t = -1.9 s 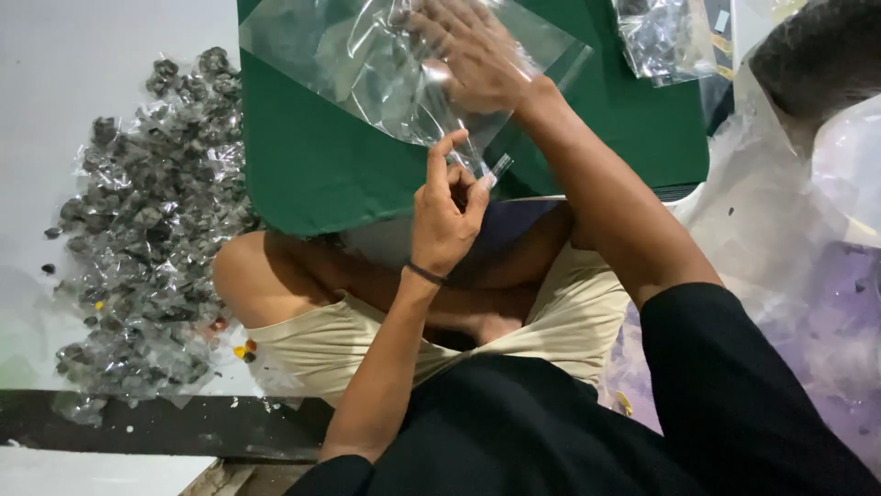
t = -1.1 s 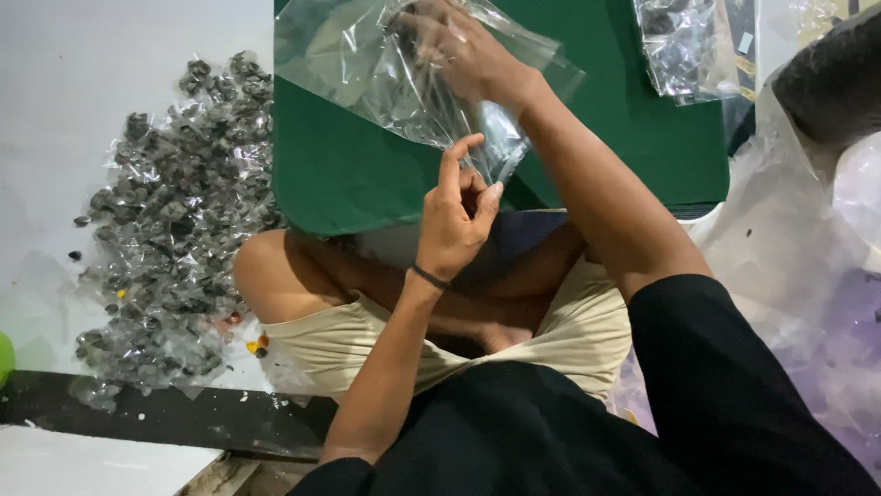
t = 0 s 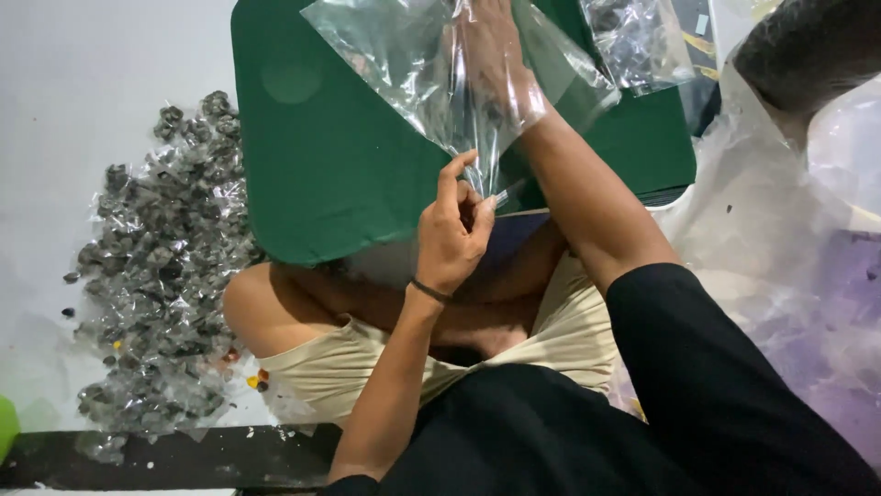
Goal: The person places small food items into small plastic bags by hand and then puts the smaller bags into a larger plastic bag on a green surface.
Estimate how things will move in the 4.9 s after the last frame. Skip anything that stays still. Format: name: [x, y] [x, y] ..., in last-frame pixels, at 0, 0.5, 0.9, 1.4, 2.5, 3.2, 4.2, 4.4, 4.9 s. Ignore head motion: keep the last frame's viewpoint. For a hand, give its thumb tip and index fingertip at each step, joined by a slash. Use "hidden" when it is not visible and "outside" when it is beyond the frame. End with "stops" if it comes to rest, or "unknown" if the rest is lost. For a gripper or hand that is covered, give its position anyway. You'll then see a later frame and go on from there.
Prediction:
large clear plastic bag: [461, 72] [504, 104] [496, 108] [482, 107] [483, 112] [485, 123] [505, 133] [506, 134] [494, 138]
small packet of dark food pieces: hidden hidden hidden hidden hidden hidden outside [454, 5] [454, 5]
left hand: [486, 206]/[473, 153] [535, 264]/[529, 214] [528, 269]/[522, 220] [524, 267]/[517, 218] [530, 273]/[524, 224] [468, 40]/[462, 1] [457, 53]/outside [454, 51]/outside [448, 51]/outside
right hand: [450, 24]/[450, 4] [482, 63]/[494, 11] [472, 68]/[480, 18] [448, 56]/[449, 11] [430, 39]/outside [434, 52]/outside [453, 68]/[460, 8] [466, 96]/[472, 38] [589, 224]/[593, 173]

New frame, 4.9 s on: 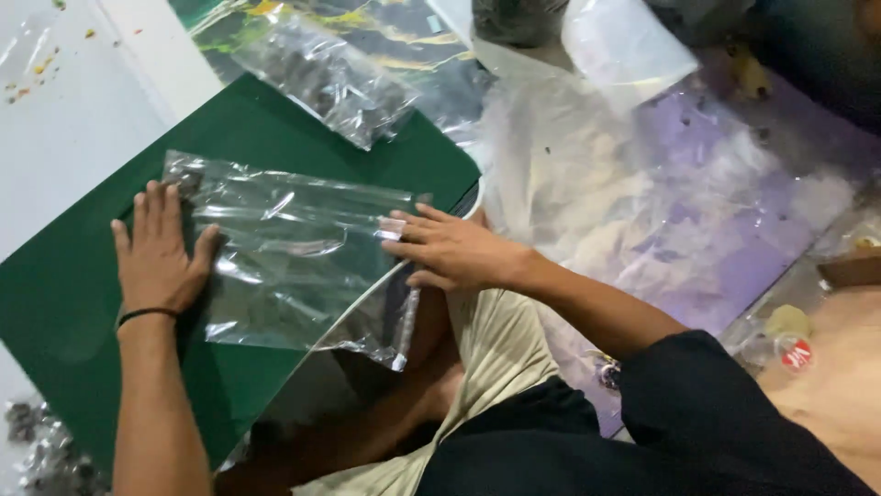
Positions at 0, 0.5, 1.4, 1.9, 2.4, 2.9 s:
small packet of dark food pieces: hidden hidden [134, 480] [121, 482] outside outside
left hand: [213, 232]/[168, 188] [152, 278]/[96, 248] [145, 473]/[120, 490] [129, 469]/[128, 477] outside outside
right hand: [410, 279]/[384, 242] [334, 387]/[350, 379] outside outside outside outside

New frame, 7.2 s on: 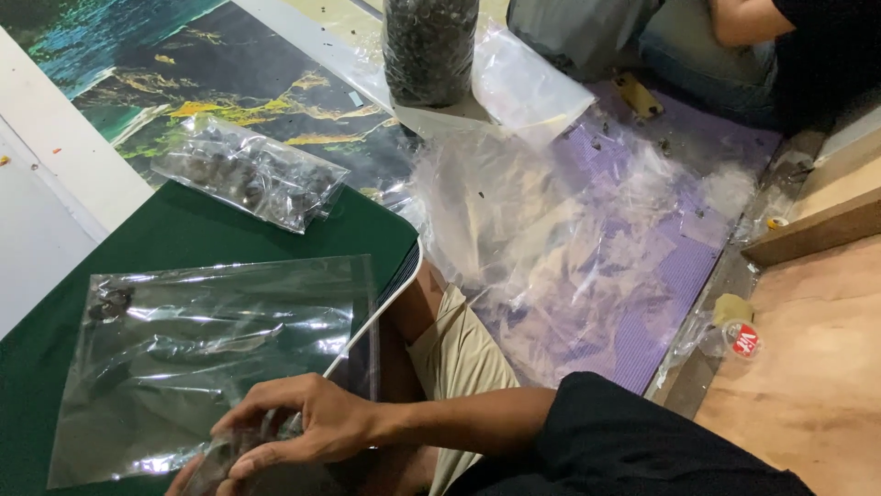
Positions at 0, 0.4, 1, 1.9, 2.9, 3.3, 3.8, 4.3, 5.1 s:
large clear plastic bag: [220, 365] [220, 365] [220, 365] [236, 315] [219, 335] [216, 335] [197, 340] [192, 346] [247, 315]
small packet of dark food pieces: [231, 452] [234, 444] [374, 256] [368, 320] [223, 326] [195, 325] [156, 336] [102, 350] [103, 323]
right hand: [254, 470]/[222, 437] [263, 452]/[233, 429] [392, 269]/[379, 242] [391, 314]/[371, 312] [252, 329]/[228, 320] [239, 322]/[199, 319] [193, 324]/[171, 320] [161, 359]/[120, 336] [169, 346]/[123, 321]

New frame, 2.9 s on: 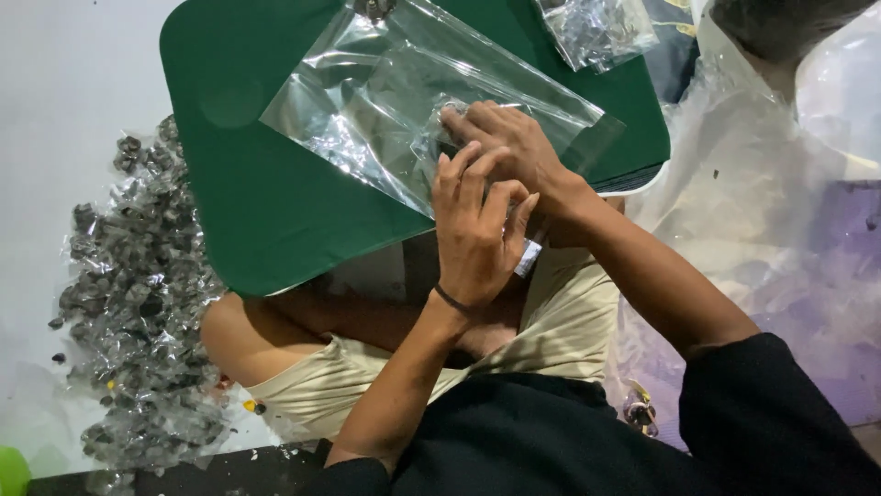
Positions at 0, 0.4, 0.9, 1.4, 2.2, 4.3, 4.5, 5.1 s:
large clear plastic bag: [440, 124] [428, 122] [413, 114] [406, 116] [431, 126] [421, 145] stops
small packet of dark food pieces: [454, 118] [415, 99] [382, 82] [336, 60] [343, 37] [318, 69] stops
left hand: [536, 193]/[522, 196] [531, 188]/[520, 190] [528, 189]/[517, 190] [518, 192]/[508, 192] [354, 89]/[293, 44] unknown
right hand: [449, 142]/[438, 118] [426, 127]/[405, 97] [393, 99]/[384, 79] [354, 108]/[335, 60] [357, 102]/[340, 50] unknown

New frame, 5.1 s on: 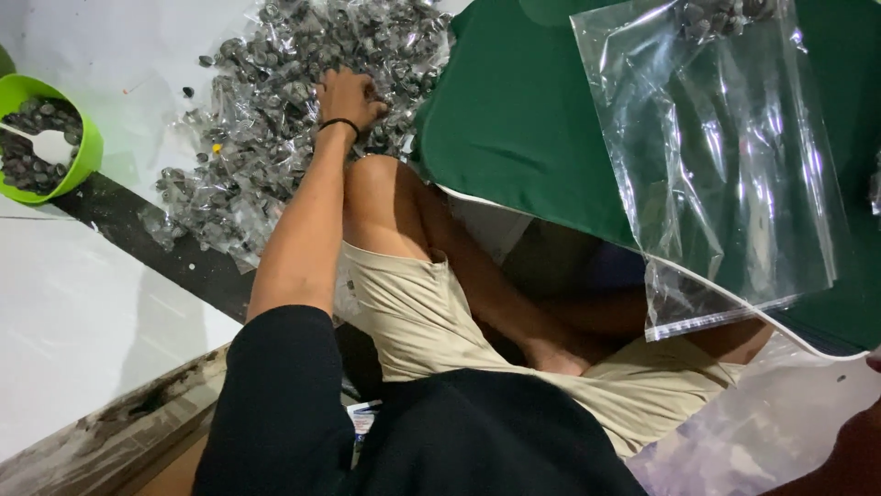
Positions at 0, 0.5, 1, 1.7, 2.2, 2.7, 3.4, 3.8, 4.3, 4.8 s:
small packet of dark food pieces: [369, 91] [364, 61] [556, 161] [690, 188] [696, 196] [657, 202] [648, 215] [675, 204] [682, 207] [650, 203]
left hand: [382, 105]/[369, 97] [381, 72]/[370, 56] [536, 193]/[579, 96] [688, 187]/[689, 173] [702, 163]/[707, 183] [667, 158]/[675, 179] [669, 191]/[661, 190] [673, 186]/[677, 172] [679, 190]/[667, 146] [677, 223]/[672, 138]

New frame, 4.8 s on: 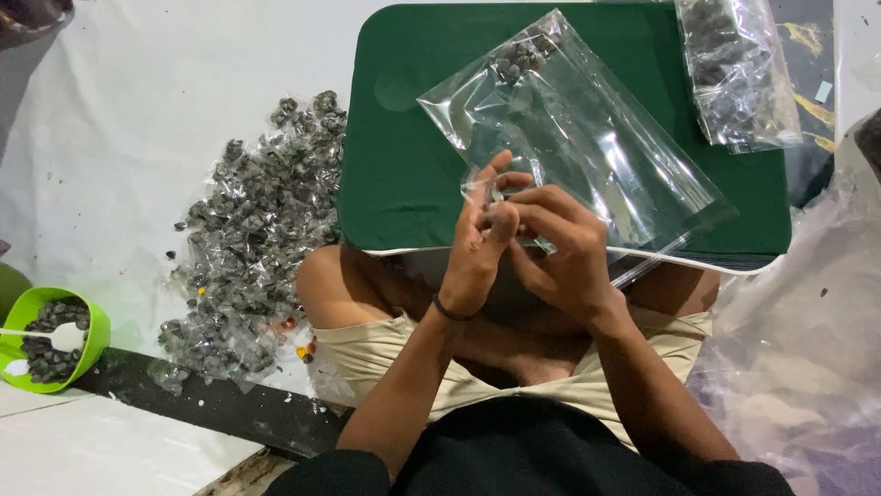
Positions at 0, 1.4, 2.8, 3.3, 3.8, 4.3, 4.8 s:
small packet of dark food pieces: [496, 204] [526, 211] [525, 216] [530, 212] [554, 200] [805, 244] [724, 257]
left hand: [511, 210]/[502, 153] [509, 201]/[513, 190] [493, 199]/[504, 198] [516, 207]/[507, 175] [536, 208]/[524, 182] [665, 253]/[650, 212] [653, 333]/[650, 231]
right hand: [497, 229]/[494, 212] [537, 200]/[535, 189] [549, 207]/[541, 199] [560, 205]/[545, 190] [541, 228]/[547, 196] [798, 269]/[814, 234] [708, 266]/[731, 244]

